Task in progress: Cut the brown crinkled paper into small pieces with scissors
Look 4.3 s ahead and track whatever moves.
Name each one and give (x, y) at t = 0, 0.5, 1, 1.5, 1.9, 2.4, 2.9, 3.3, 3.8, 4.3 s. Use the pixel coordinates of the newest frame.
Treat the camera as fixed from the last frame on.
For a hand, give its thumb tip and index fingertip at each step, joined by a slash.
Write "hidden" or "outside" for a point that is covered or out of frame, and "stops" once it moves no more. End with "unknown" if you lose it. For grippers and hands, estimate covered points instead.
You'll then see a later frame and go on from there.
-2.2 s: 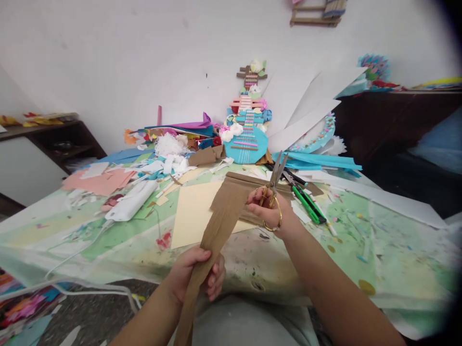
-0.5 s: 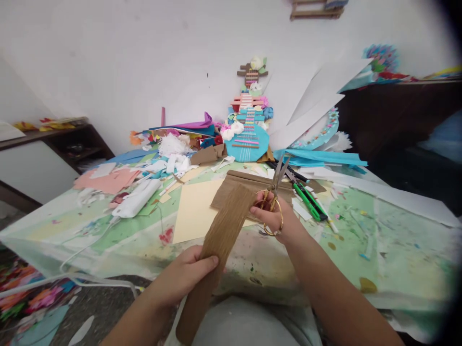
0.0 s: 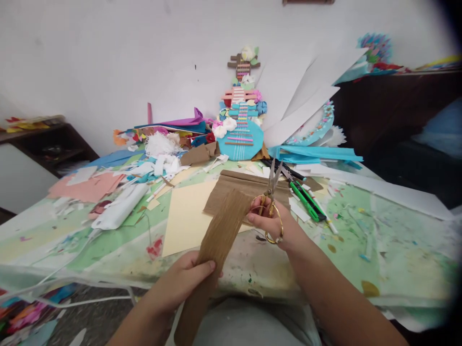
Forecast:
gold-handled scissors: (271, 200) (270, 202) (267, 206) (290, 184) (315, 175) (281, 184) (248, 198) (276, 240) (269, 274) (274, 284)
long brown crinkled paper strip: (213, 258) (212, 258) (210, 258) (210, 266) (199, 262) (211, 244) (187, 235) (179, 239) (184, 262) (208, 291)
left hand: (220, 262)/(216, 274) (218, 262)/(216, 274) (208, 270)/(207, 276) (203, 275)/(199, 279) (204, 268)/(203, 270) (219, 245)/(219, 250) (182, 237)/(187, 225) (233, 238)/(228, 236) (219, 214)/(231, 219) (232, 254)/(241, 244)
right hand: (249, 216)/(256, 208) (248, 217)/(258, 211) (250, 227)/(261, 217) (270, 207)/(279, 198) (289, 184)/(302, 185) (262, 189)/(267, 191) (238, 204)/(248, 207) (267, 237)/(268, 256) (255, 288)/(262, 289) (261, 296)/(275, 302)

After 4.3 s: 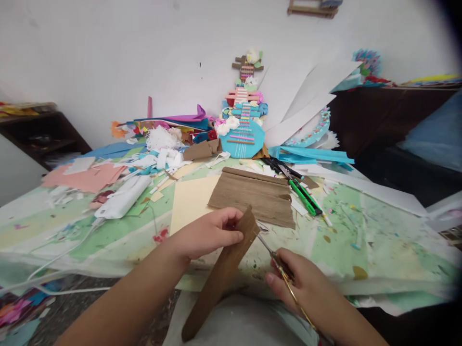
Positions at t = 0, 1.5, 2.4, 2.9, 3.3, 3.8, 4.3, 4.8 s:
gold-handled scissors: (279, 266) (278, 264) (278, 264) (273, 261) (267, 263) (259, 256) (266, 216) (219, 201)
long brown crinkled paper strip: (222, 269) (215, 272) (224, 273) (219, 275) (214, 279) (206, 285) (206, 236) (194, 230)
small brown crinkled paper piece: hidden hidden hidden hidden hidden (240, 220) (230, 228) (223, 232)
left hand: (244, 237)/(251, 230) (244, 231)/(241, 237) (250, 244)/(255, 242) (247, 246)/(252, 243) (245, 252)/(252, 247) (241, 250)/(248, 247) (216, 200)/(218, 199) (197, 189)/(199, 184)
right hand: (268, 276)/(280, 281) (268, 274)/(287, 279) (268, 276)/(285, 276) (260, 272)/(278, 274) (255, 276)/(273, 272) (247, 270)/(263, 271) (250, 225)/(259, 228) (204, 209)/(213, 208)

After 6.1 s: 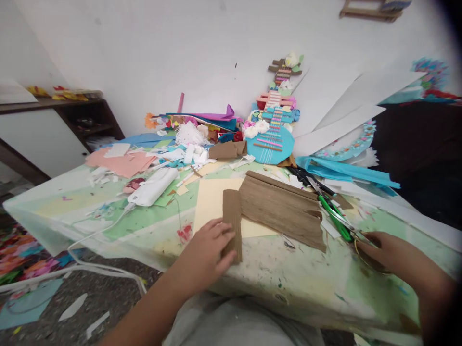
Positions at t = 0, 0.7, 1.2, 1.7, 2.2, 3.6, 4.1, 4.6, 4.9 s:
long brown crinkled paper strip: (232, 225) (227, 238) (226, 234) (228, 231) (226, 223) (224, 222) (226, 223) stops
left hand: (232, 251)/(236, 233) (210, 276)/(225, 265) (215, 266)/(214, 246) (221, 267)/(226, 243) (218, 246)/(228, 240) (221, 265)/(224, 249) (224, 267)/(226, 252) (231, 282)/(231, 257) (229, 278)/(231, 257)
right hand: (357, 239)/(366, 246) (237, 274)/(226, 265) (225, 270)/(220, 271) (230, 265)/(226, 269) (233, 259)/(226, 259) (227, 244)/(227, 245) (229, 246)/(228, 241) (237, 282)/(230, 256) (241, 282)/(232, 255)

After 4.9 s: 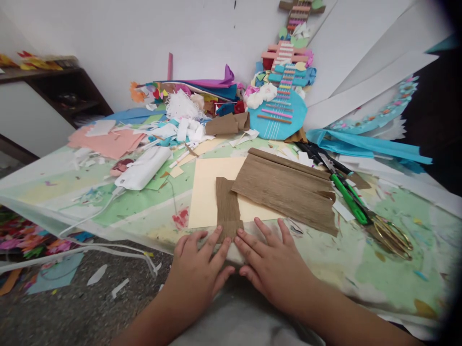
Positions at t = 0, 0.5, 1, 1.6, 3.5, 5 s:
gold-handled scissors: (383, 232) (383, 232) (383, 232) (383, 232) (430, 214) (274, 222)
long brown crinkled paper strip: (228, 208) (224, 205) (226, 209) (253, 242) (257, 231) (258, 229)
left hand: (230, 264)/(231, 242) (241, 266)/(238, 237) (238, 261)/(240, 240) (255, 244)/(254, 222) (266, 200)/(264, 191) (263, 201)/(261, 189)
right hand: (242, 270)/(233, 241) (239, 274)/(232, 238) (248, 272)/(238, 251) (262, 249)/(268, 265) (381, 223)/(379, 216) (263, 226)/(275, 231)

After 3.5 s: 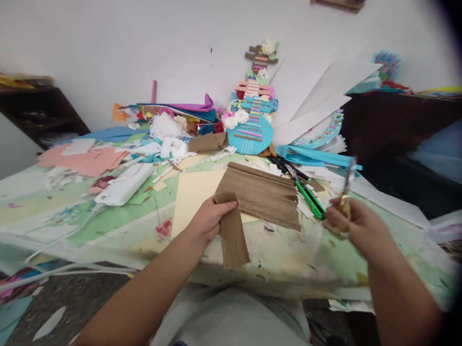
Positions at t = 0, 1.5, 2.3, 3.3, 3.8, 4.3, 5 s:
gold-handled scissors: (344, 202) (245, 221) (253, 215) (251, 218) (250, 201) (279, 181) (266, 178)
long brown crinkled paper strip: (232, 231) (233, 229) (236, 228) (234, 226) (241, 227) (242, 204) (232, 206)
left hand: (238, 204)/(237, 197) (235, 204)/(235, 195) (234, 204)/(234, 195) (232, 202)/(228, 196) (232, 211)/(242, 196) unknown
right hand: (321, 213)/(322, 209) (238, 226)/(248, 230) (242, 223)/(251, 221) (240, 225)/(253, 229) (233, 212)/(235, 200) (251, 194)/(259, 190) (247, 188)/(252, 185)

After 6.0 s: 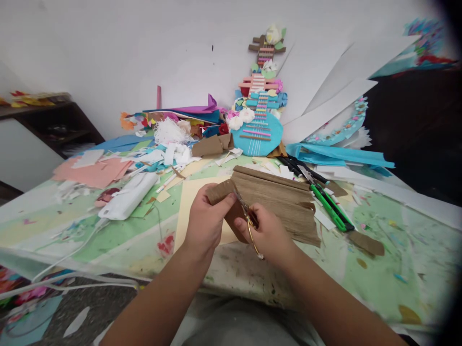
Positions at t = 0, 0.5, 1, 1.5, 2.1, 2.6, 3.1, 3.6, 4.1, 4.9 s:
gold-handled scissors: (247, 217) (245, 215) (246, 219) (246, 219) (259, 207) (255, 215) (253, 219) (254, 219) (265, 214) (265, 216)
long brown crinkled paper strip: (231, 208) (231, 210) (229, 216) (235, 224) (234, 227) (219, 258) (215, 248) (224, 246) (248, 259) (255, 266)
left hand: (235, 194)/(222, 188) (234, 194)/(221, 187) (233, 202)/(220, 196) (240, 207)/(226, 200) (234, 215)/(236, 200) (229, 231)/(235, 218) (214, 225)/(220, 213) (226, 218)/(230, 213) (253, 226)/(254, 228) (259, 223)/(257, 229)
right hand: (235, 221)/(247, 223) (233, 220)/(247, 224) (232, 225)/(250, 227) (235, 223)/(250, 229) (242, 214)/(248, 205) (243, 218)/(254, 216) (247, 229)/(259, 222) (247, 229)/(258, 219) (258, 222)/(270, 208) (264, 223)/(271, 211)

